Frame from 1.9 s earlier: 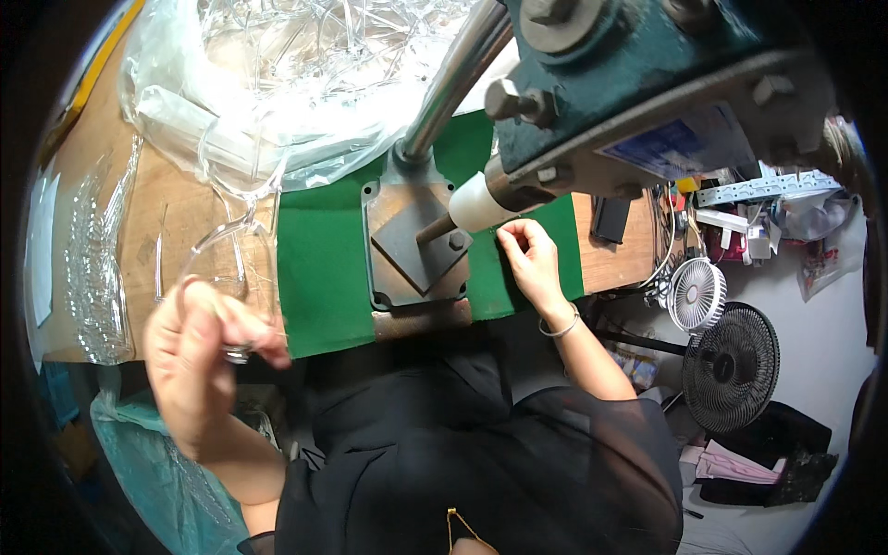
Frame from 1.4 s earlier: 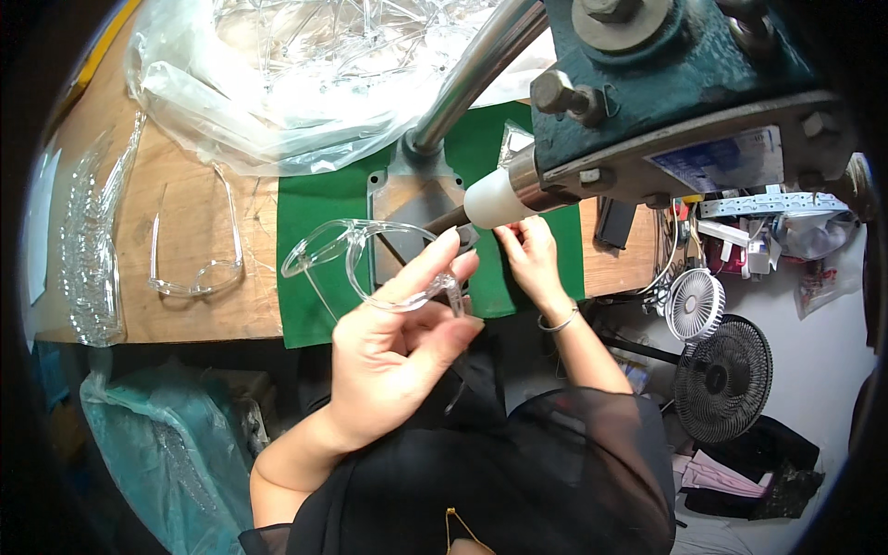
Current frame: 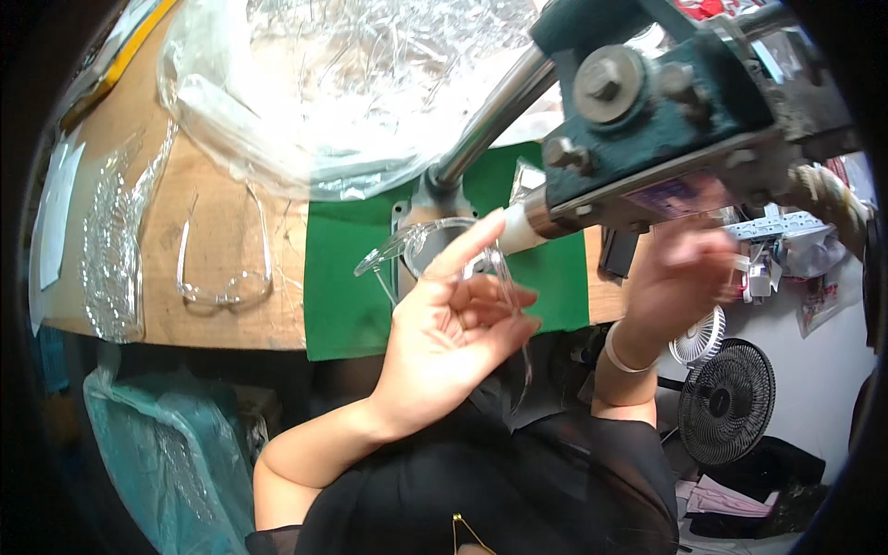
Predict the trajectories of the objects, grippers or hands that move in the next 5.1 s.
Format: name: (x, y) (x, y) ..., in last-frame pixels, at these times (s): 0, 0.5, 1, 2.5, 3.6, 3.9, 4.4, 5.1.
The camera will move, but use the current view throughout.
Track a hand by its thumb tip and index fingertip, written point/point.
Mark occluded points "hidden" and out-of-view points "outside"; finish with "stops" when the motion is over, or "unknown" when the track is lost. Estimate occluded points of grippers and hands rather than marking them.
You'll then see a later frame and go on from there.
clear plastic eyeglass frame: (433, 247) (490, 221) (401, 235) (416, 332) (471, 237) (483, 237) (272, 310) (234, 280)
cloth-wrapped press lever: (837, 205) (784, 314) (834, 201) (815, 191) (845, 232) (776, 319) (826, 204) (825, 198)
left hand: (529, 333)/(493, 223) (550, 257)/(494, 182) (506, 317)/(466, 214) (492, 363)/(479, 282) (533, 263)/(507, 202) (535, 256)/(516, 209) (340, 306)/(311, 266) (418, 130)/(423, 108)
right hand: (734, 285)/(721, 269) (755, 514)/(782, 454) (833, 347)/(856, 257) (487, 345)/(494, 332) unknown

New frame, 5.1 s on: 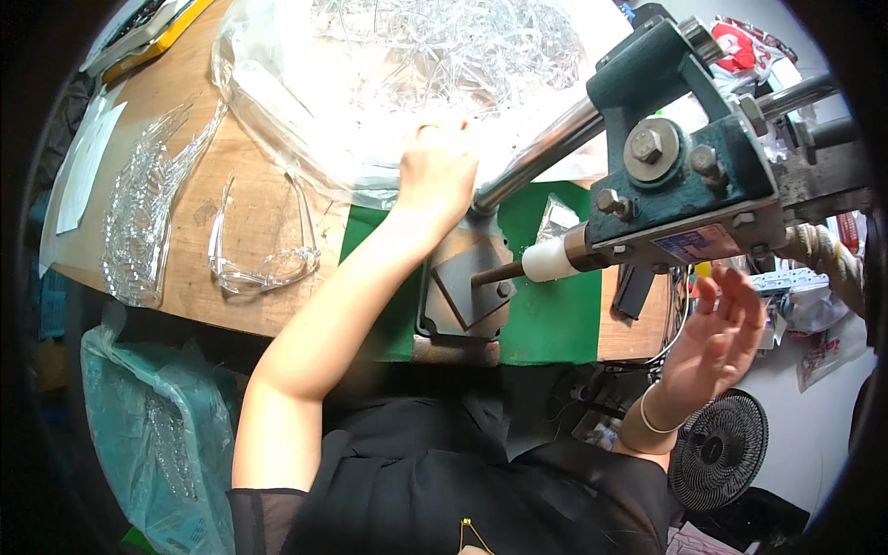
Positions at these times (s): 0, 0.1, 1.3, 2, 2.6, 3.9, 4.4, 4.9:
clear plastic eyeglass frame: hidden hidden (264, 241) (460, 253) (468, 317) (477, 289) (536, 249) (499, 251)
cloth-wrapped press lever: (832, 264) (832, 264) (832, 264) (832, 264) (832, 264) (832, 264) (783, 354) (831, 278)
left hand: (468, 154)/(475, 134) (451, 146)/(464, 132) (240, 149)/(244, 148) (491, 325)/(488, 267) (521, 383)/(512, 305) (532, 378)/(516, 264) (578, 292)/(538, 219) (569, 326)/(547, 234)
right hand: (722, 346)/(748, 277) (695, 343)/(714, 295) (573, 304)/(579, 293) (537, 297)/(541, 296) (514, 353)/(522, 342) (633, 320)/(624, 298) (746, 517)/(778, 434) unknown

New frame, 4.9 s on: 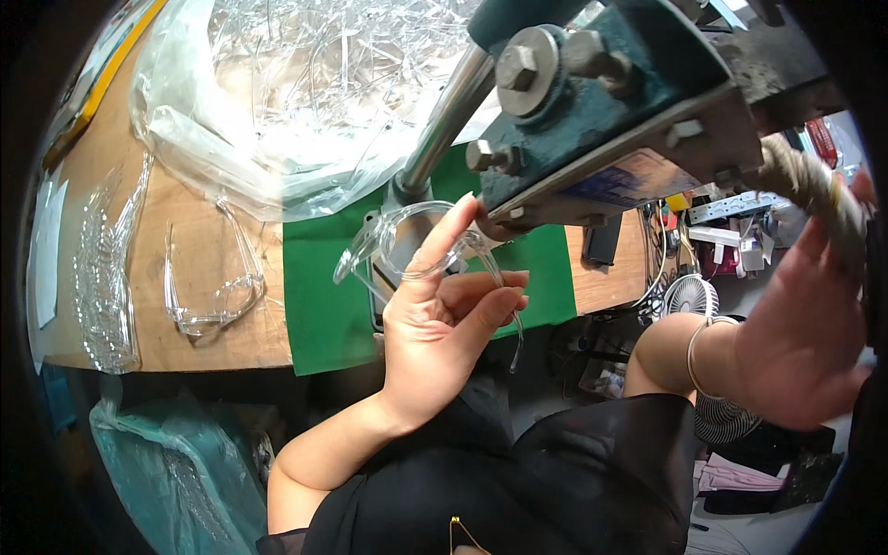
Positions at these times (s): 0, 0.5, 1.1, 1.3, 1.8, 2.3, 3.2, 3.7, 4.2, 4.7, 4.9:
clear plastic eyeglass frame: (413, 239) (338, 255) (361, 305) (362, 309) (394, 327) (395, 345) (420, 288) (447, 254) (255, 334) (209, 304) (237, 339)
cloth-wrapped press lever: (830, 201) (817, 162) (817, 162) (817, 162) (817, 162) (817, 162) (817, 162) (763, 321) (802, 227) (815, 162) (815, 162)
left hand: (513, 303)/(464, 206) (379, 335)/(409, 311) (367, 298)/(387, 299) (354, 306)/(368, 257) (459, 344)/(421, 262) (472, 369)/(454, 285) (502, 306)/(471, 224) (513, 254)/(473, 194) (333, 310)/(289, 270) (231, 299)/(220, 294) (277, 331)/(267, 325)

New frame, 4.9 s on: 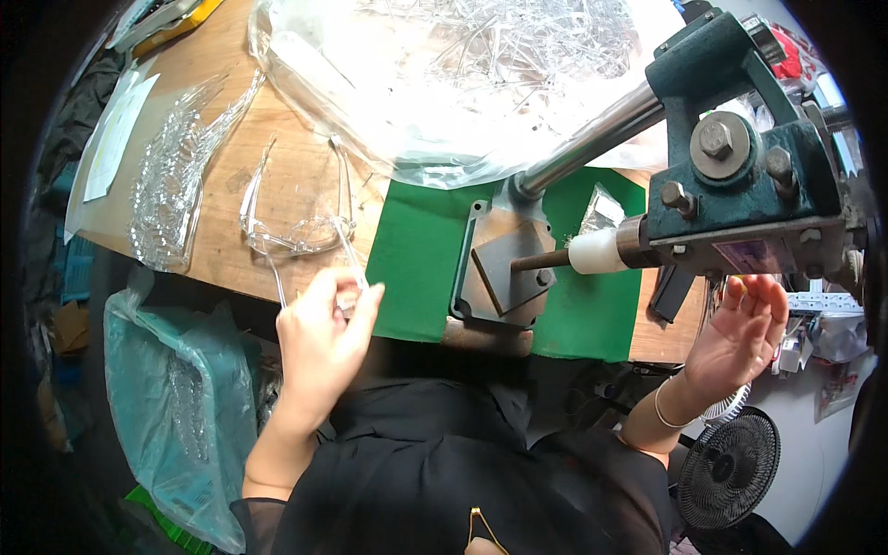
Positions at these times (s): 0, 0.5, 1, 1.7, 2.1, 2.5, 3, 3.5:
clear plastic eyeglass frame: (316, 275) (290, 236) stops
clear plastic eyeglass frame: hidden hidden (421, 84) (450, 215) (463, 258) (482, 266) (482, 296) (492, 303)
left hand: (361, 280)/(351, 271) (442, 169)/(425, 144) (410, 51)/(436, 49) (502, 315)/(496, 211) (529, 331)/(519, 261) (536, 336)/(518, 249) (540, 390)/(539, 298) (542, 398)/(547, 303)
right hand: (762, 332)/(773, 283) (719, 305)/(723, 277) (602, 295)/(605, 284) (573, 280)/(577, 279) (563, 279)/(569, 280) (578, 284)/(584, 284) (536, 351)/(548, 343) (541, 359)/(551, 347)

